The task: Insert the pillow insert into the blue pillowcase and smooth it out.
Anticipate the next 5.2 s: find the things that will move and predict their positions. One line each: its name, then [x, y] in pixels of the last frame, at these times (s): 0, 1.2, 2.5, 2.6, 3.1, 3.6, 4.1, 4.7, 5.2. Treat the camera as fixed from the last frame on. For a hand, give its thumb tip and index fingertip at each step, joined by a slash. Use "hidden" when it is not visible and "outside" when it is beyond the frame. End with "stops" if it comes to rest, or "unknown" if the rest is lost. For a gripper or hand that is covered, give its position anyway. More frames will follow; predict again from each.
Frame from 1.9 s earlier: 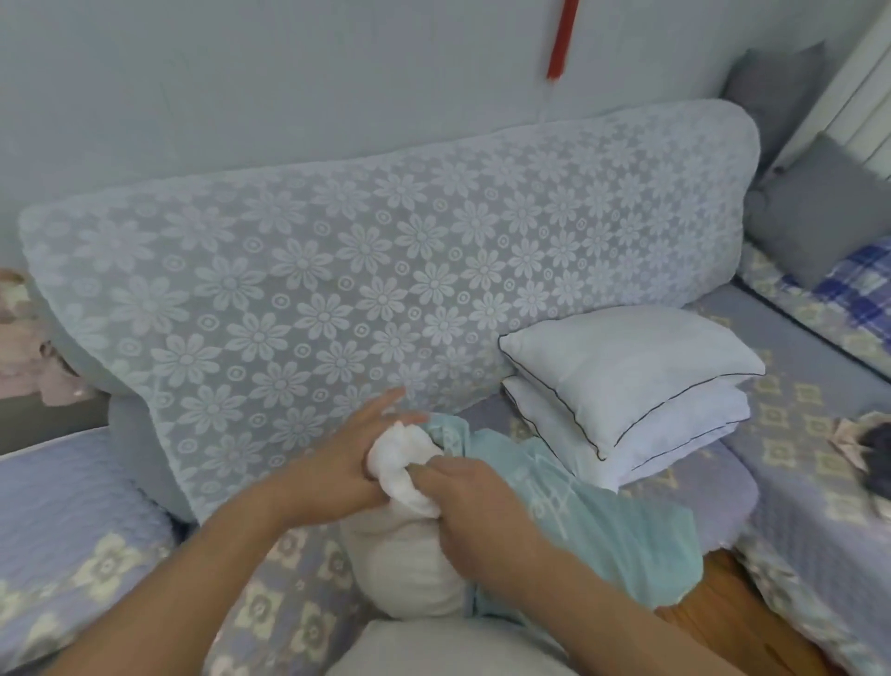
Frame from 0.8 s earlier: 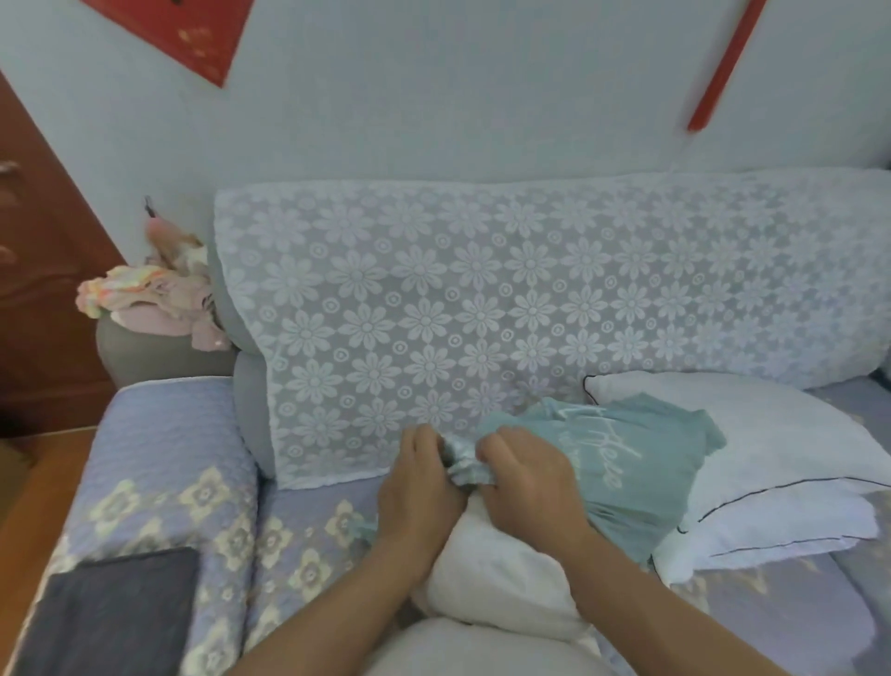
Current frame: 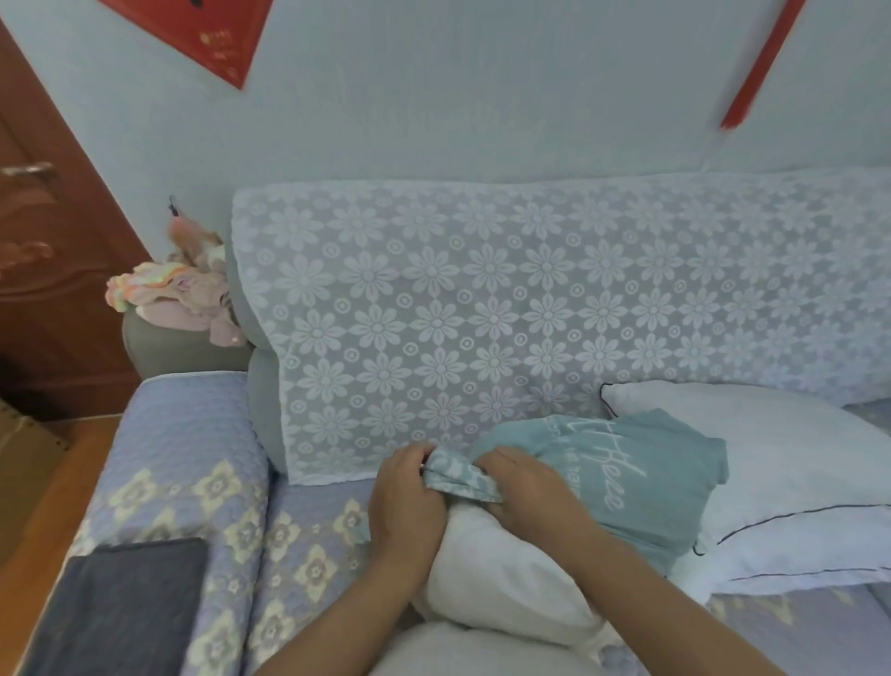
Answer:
cream pillow insert: [498, 578] [499, 537] [482, 524] [479, 522] [486, 541] [447, 509] [469, 477] [449, 485] [449, 387]
blue printed pillowcase: [613, 477] [624, 444] [544, 389] [537, 384] [524, 384] [530, 402] [562, 411] [548, 411] [428, 430]
left hand: [433, 469]/[446, 468] [440, 431]/[436, 425] [491, 436]/[515, 437] [484, 436]/[509, 439] [463, 510]/[462, 478] [397, 408]/[375, 419] [400, 424]/[413, 426] [455, 383]/[433, 381] [329, 263]/[328, 272]
right hand: [479, 488]/[467, 470] [464, 449]/[471, 433] [491, 452]/[504, 462] [485, 449]/[498, 459] [468, 465]/[465, 441] [434, 452]/[438, 423] [487, 390]/[492, 371] [501, 412]/[483, 405] [618, 522]/[598, 506]

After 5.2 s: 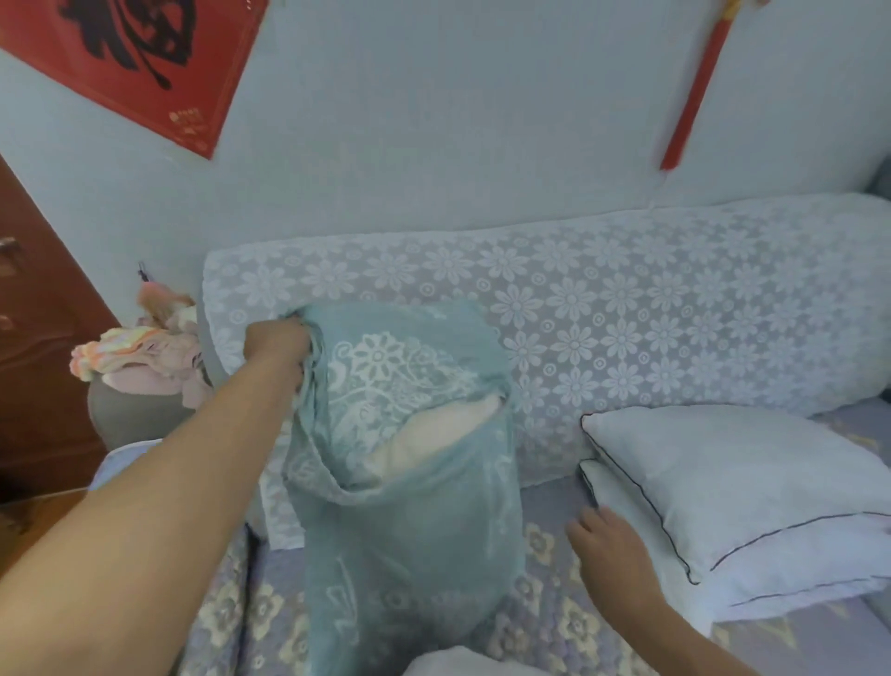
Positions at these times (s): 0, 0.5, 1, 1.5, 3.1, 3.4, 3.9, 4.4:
cream pillow insert: [429, 435] [432, 511] hidden hidden hidden [563, 586] [552, 611] hidden
blue printed pillowcase: [411, 481] [391, 482] [343, 483] [337, 493] [492, 641] [486, 631] [488, 632] [475, 642]
left hand: [301, 322]/[301, 330] [329, 366]/[339, 383] [222, 370]/[230, 387] [206, 457]/[216, 465] outside [523, 613]/[531, 595] [539, 554]/[576, 549] [486, 559]/[480, 569]
right hand: [608, 559]/[586, 545] [466, 424]/[465, 438] [487, 558]/[487, 561] [418, 322]/[439, 323] outside [582, 659]/[582, 659] outside outside

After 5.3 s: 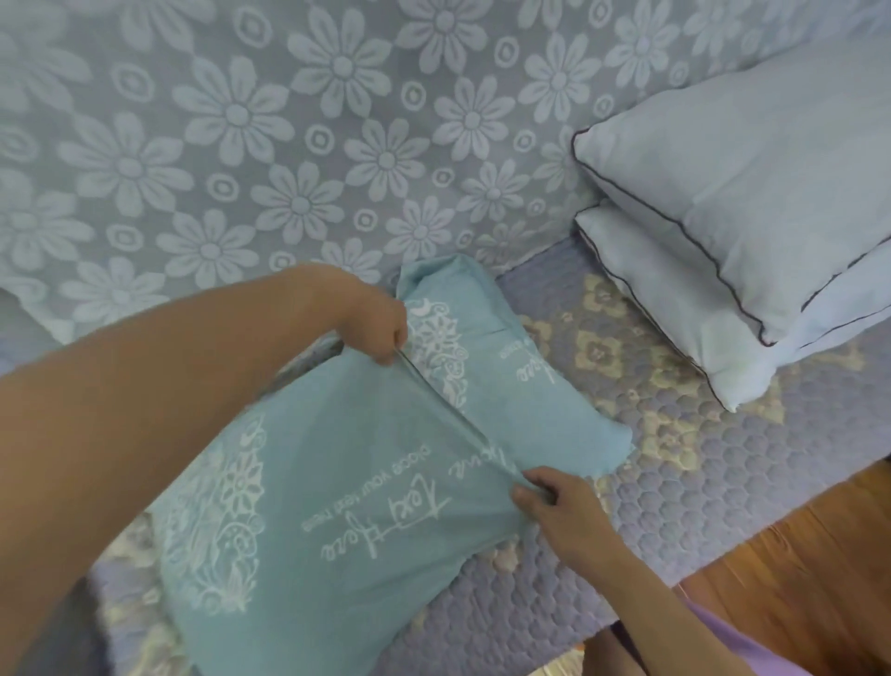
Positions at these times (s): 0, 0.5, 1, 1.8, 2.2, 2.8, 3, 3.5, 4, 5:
blue printed pillowcase: [369, 481] [384, 457] [431, 474] [444, 478] [425, 435] [411, 468] [433, 466] [464, 454] [453, 453] [452, 446]
left hand: [400, 357]/[380, 350] [459, 356]/[459, 333] [486, 434]/[464, 395] [454, 504]/[427, 483] [392, 390]/[363, 365] [445, 413]/[457, 365] [508, 367]/[532, 364] [506, 349]/[539, 348] [475, 383]/[461, 383] [419, 447]/[393, 411]
right hand: [516, 488]/[520, 500] [544, 483]/[553, 491] [628, 462]/[634, 467] [492, 476]/[476, 429] [435, 368]/[434, 333] [526, 430]/[533, 412] [571, 422]/[566, 429] [579, 479]/[575, 483] [536, 452]/[545, 495] [637, 423]/[637, 436]

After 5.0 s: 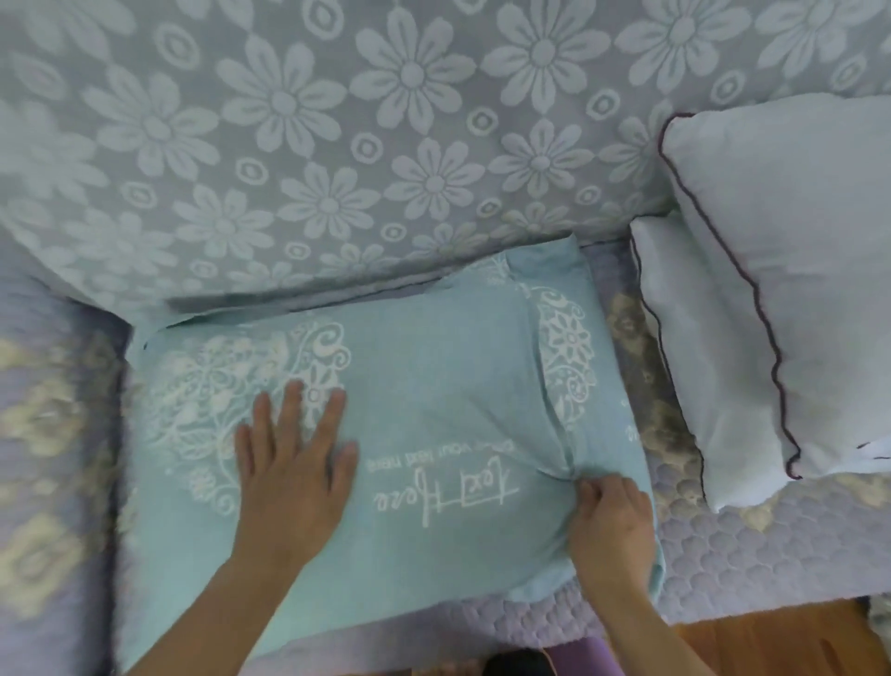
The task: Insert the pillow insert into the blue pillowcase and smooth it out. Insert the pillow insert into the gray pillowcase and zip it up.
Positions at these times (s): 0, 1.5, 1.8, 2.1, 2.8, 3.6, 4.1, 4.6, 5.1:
blue printed pillowcase: [383, 453] [350, 477] stops
white pillow with dark piping: [794, 265] [794, 265] [794, 265] [794, 265] [864, 366] [513, 491] [388, 448] [401, 437] [417, 446]
left hand: [343, 445]/[330, 393] outside/[220, 622] outside [643, 601]/[651, 571] [862, 438]/[688, 405] outside/[225, 629] outside outside outside
right hand: [601, 491]/[594, 504] [654, 636]/[661, 631] outside outside outside [860, 517]/[785, 504] [792, 401]/[785, 407] [217, 575]/[223, 462] [80, 625]/[101, 516]

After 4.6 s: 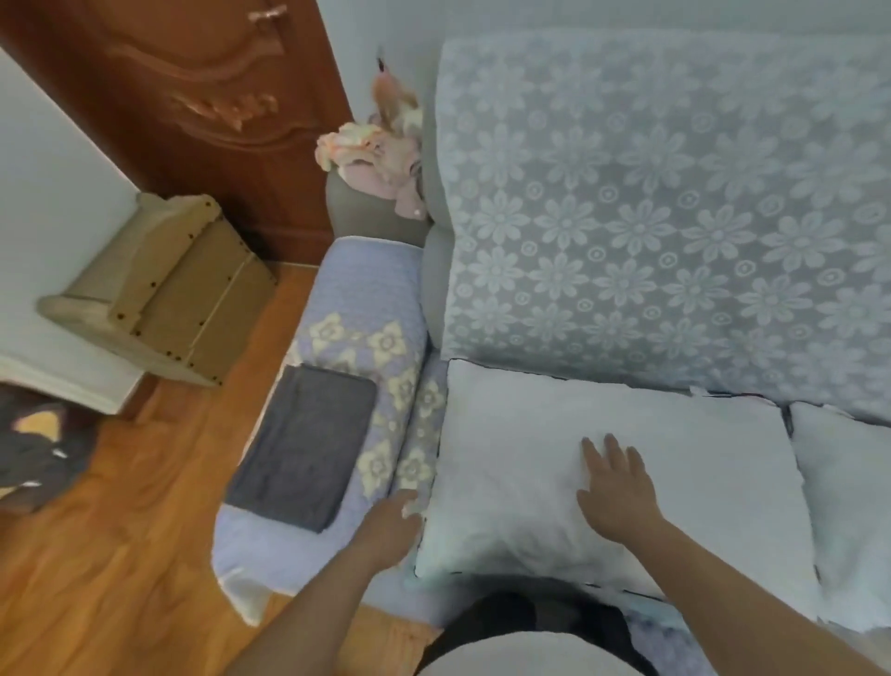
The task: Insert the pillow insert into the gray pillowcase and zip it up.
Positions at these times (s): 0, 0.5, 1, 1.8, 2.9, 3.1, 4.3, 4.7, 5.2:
gray pillowcase: [303, 446] [303, 446] [288, 391] outside [806, 500] [764, 414] [624, 502] [634, 503] [690, 534]
left hand: [417, 513]/[423, 501] [297, 493]/[296, 496] [286, 333]/[310, 300] outside outside [818, 254]/[848, 262] [486, 515]/[468, 510] [550, 430]/[557, 411] [641, 533]/[645, 512]
right hand: [582, 482]/[589, 434] [511, 480]/[520, 438] [451, 386]/[457, 349] outside outside outside [825, 590]/[813, 582] [724, 527]/[713, 508] [680, 493]/[669, 452]

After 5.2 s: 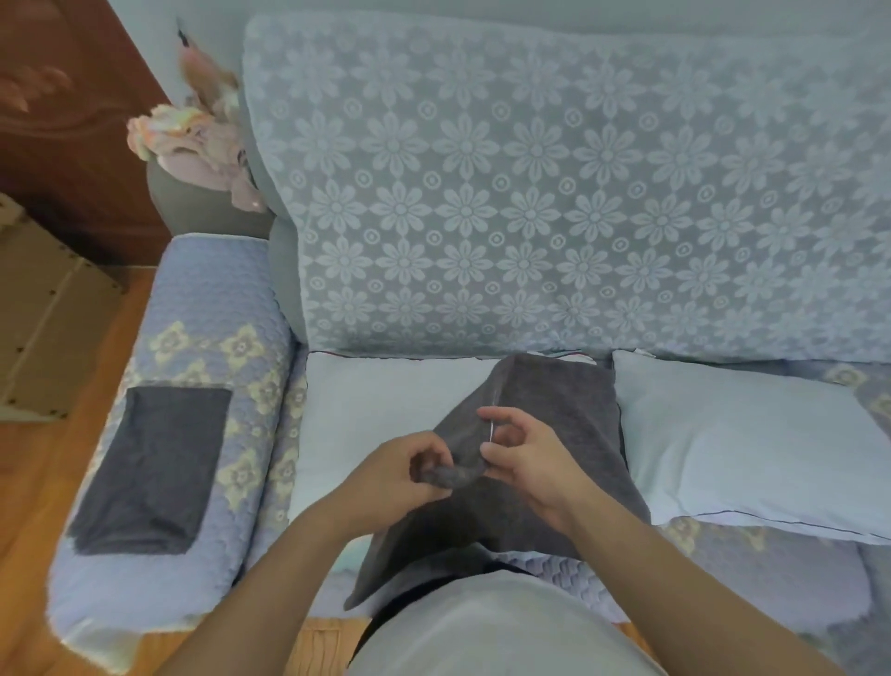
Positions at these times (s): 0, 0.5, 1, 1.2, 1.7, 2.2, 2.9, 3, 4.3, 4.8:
gray pillowcase: [508, 481] [508, 492] [440, 483] [483, 478] [518, 496] [531, 513] [508, 524] [504, 521] [531, 451] [638, 544]
left hand: [451, 491]/[450, 473] [374, 495]/[382, 483] [199, 411]/[203, 392] [376, 396]/[373, 352] [523, 415]/[547, 413] [565, 434]/[567, 420] [523, 435]/[530, 448] [508, 426]/[514, 439] [291, 429]/[314, 417] [530, 388]/[545, 402]
right hand: [483, 450]/[477, 415] [463, 452]/[452, 441] [638, 421]/[625, 418] [589, 408]/[598, 410] [585, 408]/[589, 409] [584, 422]/[583, 416] [560, 431]/[545, 436] [583, 427]/[562, 433] [663, 508]/[679, 533] [539, 413]/[569, 418]

